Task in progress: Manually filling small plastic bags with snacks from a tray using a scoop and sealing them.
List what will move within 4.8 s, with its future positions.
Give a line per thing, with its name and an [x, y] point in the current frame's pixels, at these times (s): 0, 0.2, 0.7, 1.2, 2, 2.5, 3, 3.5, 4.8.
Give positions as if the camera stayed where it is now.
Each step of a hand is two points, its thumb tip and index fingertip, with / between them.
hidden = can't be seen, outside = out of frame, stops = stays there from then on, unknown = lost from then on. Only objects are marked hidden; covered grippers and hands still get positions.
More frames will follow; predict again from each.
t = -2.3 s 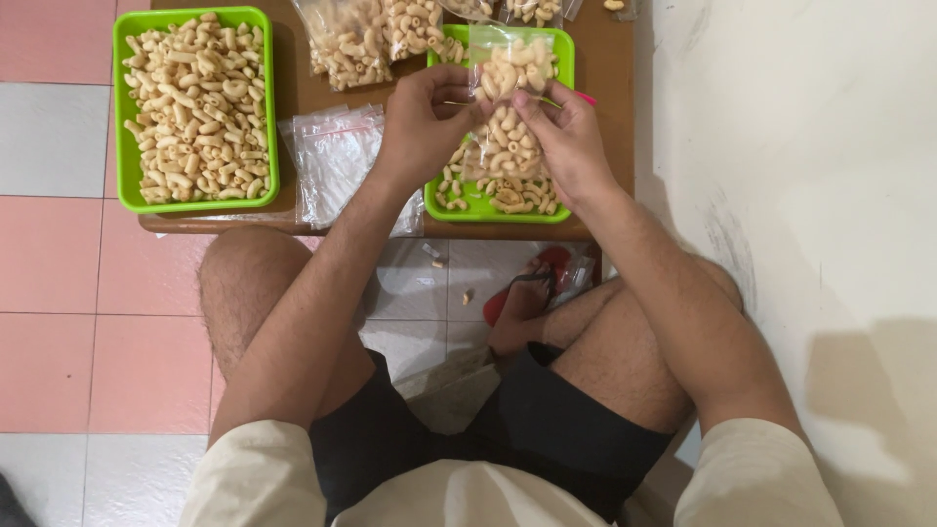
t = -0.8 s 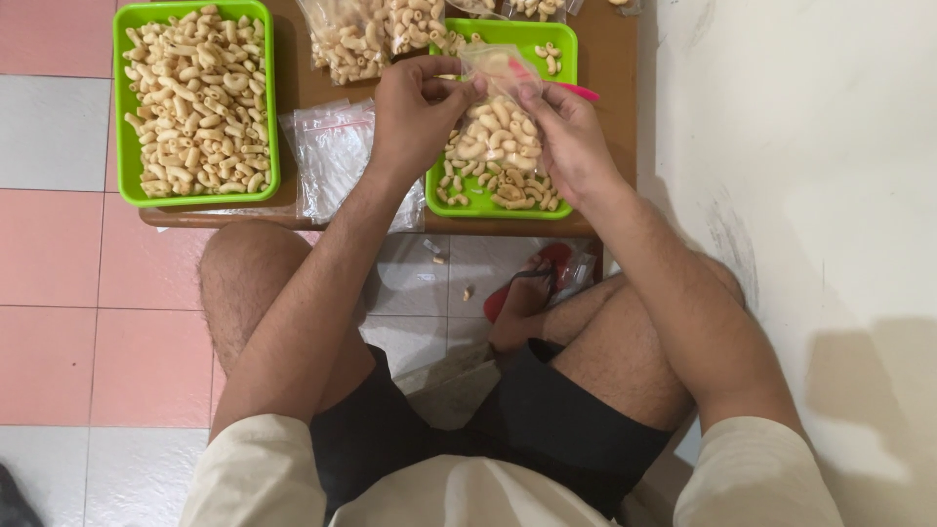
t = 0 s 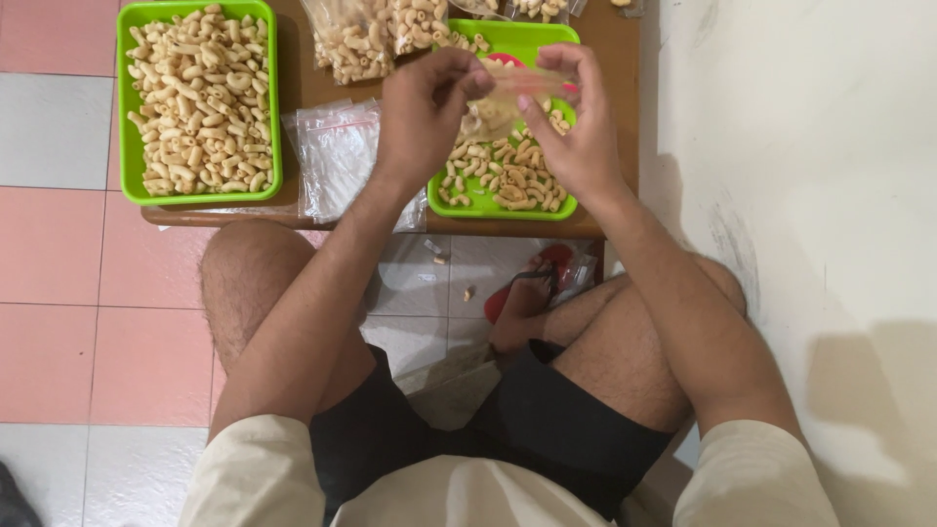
clear zip bag filled with snacks: [505, 105] [512, 123] [515, 123] [507, 104] [499, 84] [418, 67] [350, 34] [319, 33] [364, 30]
clear zip bag: [344, 157] [344, 157] [344, 157] [344, 157] [344, 157] [344, 157] [344, 157] [344, 157] [383, 103]
left hand: [480, 77]/[486, 81] [505, 96]/[508, 95] [510, 97]/[513, 92] [488, 69]/[491, 69] [463, 51]/[469, 53] [368, 31]/[372, 35] [236, 2]/[203, 3] [216, 10]/[197, 32] [389, 112]/[355, 116]
right hand: [520, 98]/[542, 57] [510, 106]/[515, 87] [517, 101]/[520, 98] [537, 82]/[542, 85] [554, 61]/[562, 66] [431, 67]/[428, 50] [377, 37]/outside [353, 122]/[339, 109] [406, 119]/[387, 90]

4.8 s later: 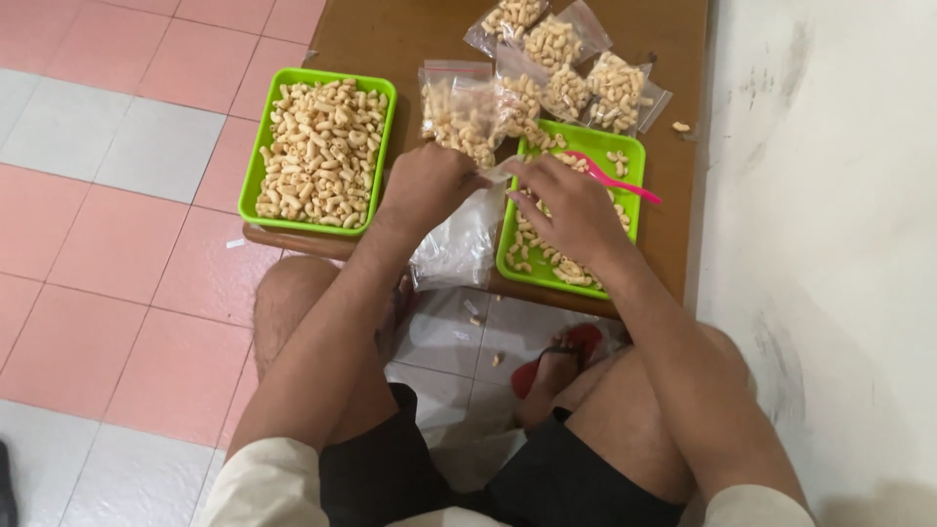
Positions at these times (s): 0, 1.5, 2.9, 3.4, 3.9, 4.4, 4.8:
clear zip bag: [489, 176] [575, 204] [584, 165] [576, 167] [575, 167] [567, 196] [553, 211]
left hand: [492, 183]/[462, 182] [531, 202]/[541, 195] [544, 133]/[535, 137] [542, 124]/[535, 132] [546, 130]/[525, 102] [574, 235]/[588, 156] [566, 244]/[573, 165]
right hand: [517, 192]/[507, 167] [625, 203]/[632, 203] [644, 188]/[650, 193] [634, 197]/[640, 198] [641, 199]/[640, 194] [591, 231]/[581, 212] [577, 253]/[571, 248]

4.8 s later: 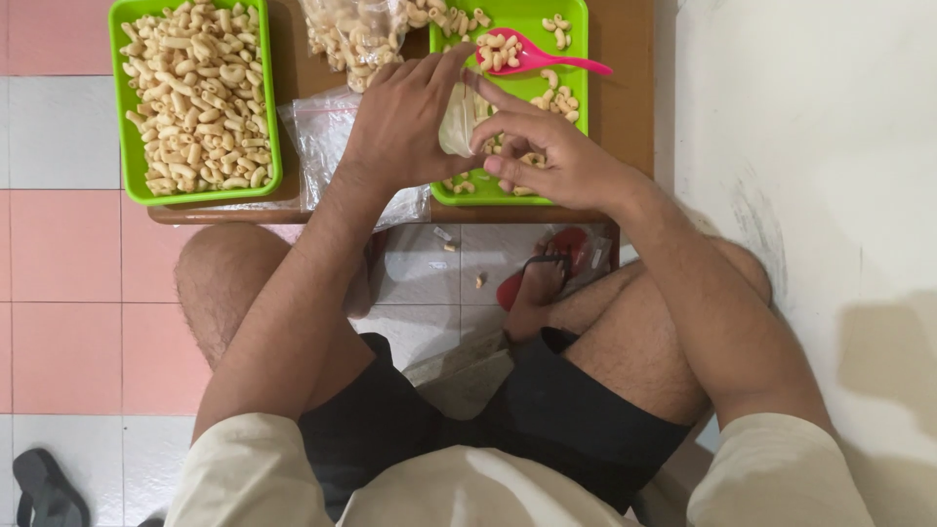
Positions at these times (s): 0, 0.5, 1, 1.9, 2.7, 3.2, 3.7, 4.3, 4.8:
clear zip bag: [460, 117] [456, 117] [451, 116] [446, 110] [435, 93] [438, 90] [444, 117] [446, 117] [416, 66]
pink plastic scoop: [527, 56] [527, 56] [530, 54] [546, 38] [511, 28] [469, 79] [479, 103] [471, 108] [479, 32]
left hand: [489, 154]/[470, 49] [483, 149]/[454, 63] [466, 153]/[451, 68] [483, 128]/[441, 65] [472, 112]/[416, 52] [482, 113]/[437, 2] [459, 141]/[489, 26] [478, 135]/[482, 13] [453, 71]/outside
right hand: [486, 167]/[476, 162] [575, 56]/[566, 37] [584, 78]/[584, 25] [591, 42]/[588, 47] [593, 44]/[576, 59] [545, 98]/[533, 71] [534, 112]/[519, 89] [517, 122]/[508, 98] [563, 71]/[563, 57]

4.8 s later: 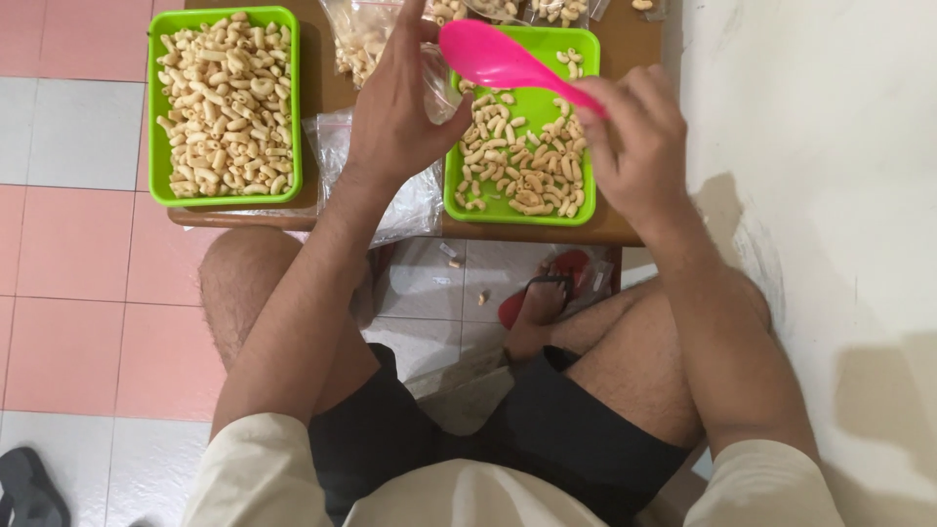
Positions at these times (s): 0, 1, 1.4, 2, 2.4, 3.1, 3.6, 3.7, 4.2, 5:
clear zip bag: [439, 88] [487, 180] [489, 170] [503, 135] [514, 78] [460, 88] [461, 90] [463, 94] [468, 93] [473, 89]
pink plastic scoop: [505, 62] [472, 105] [480, 89] [497, 79] [491, 118] [556, 67] [545, 100] [559, 79] [532, 42] [536, 30]
left hand: [472, 95]/outside [526, 173]/[504, 88] [533, 168]/[505, 106] [495, 154]/[492, 98] [533, 139]/[498, 50] [503, 120]/[431, 41] [501, 128]/[432, 59] [500, 132]/[434, 60] [506, 130]/[435, 61] [514, 125]/[450, 63]
right hand: [577, 100]/[577, 87] [511, 152]/[535, 128] [518, 140]/[546, 135] [548, 125]/[570, 119] [541, 128]/[563, 127] [598, 76]/[590, 78] [600, 94]/[594, 115] [618, 77]/[605, 90] [615, 64]/[599, 49] [623, 69]/[606, 39]

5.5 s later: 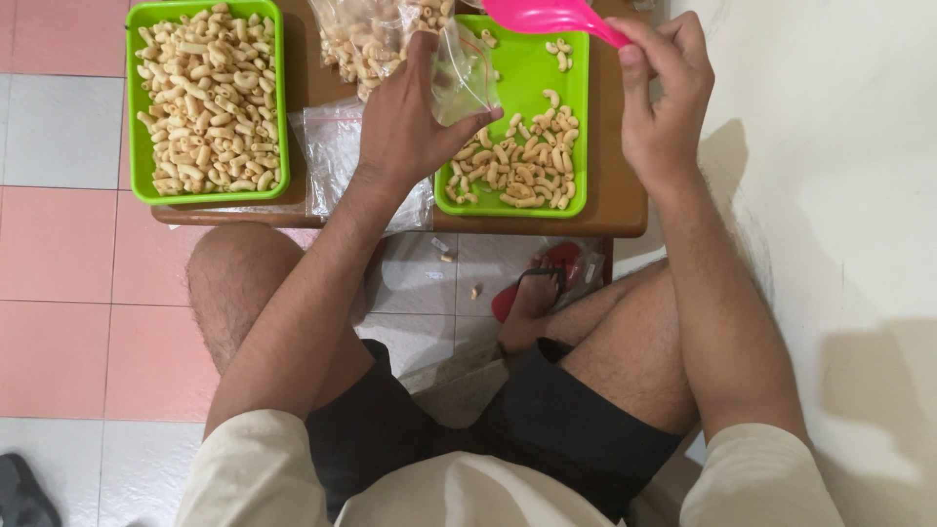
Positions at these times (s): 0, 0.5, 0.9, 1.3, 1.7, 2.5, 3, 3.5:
clear zip bag: [460, 76] [448, 67] [446, 71] [444, 73] [447, 75] [445, 87] [455, 83] [453, 78]
pink plastic scoop: [549, 15] [533, 53] [509, 119] [525, 122] [500, 115] [541, 39] [520, 27] [512, 27]
left hand: [504, 114]/[439, 53] [489, 102]/[415, 29] [482, 103]/[412, 32] [478, 105]/[413, 39] [476, 109]/[417, 43] [466, 127]/[418, 68] [488, 111]/[423, 53] [485, 110]/[423, 58]
right hand: [629, 45]/[611, 15] [574, 76]/[564, 61] [560, 99]/[551, 114] [586, 96]/[570, 104] [551, 106]/[538, 107] [620, 45]/[597, 45] [596, 66]/[586, 35] [598, 70]/[586, 35]

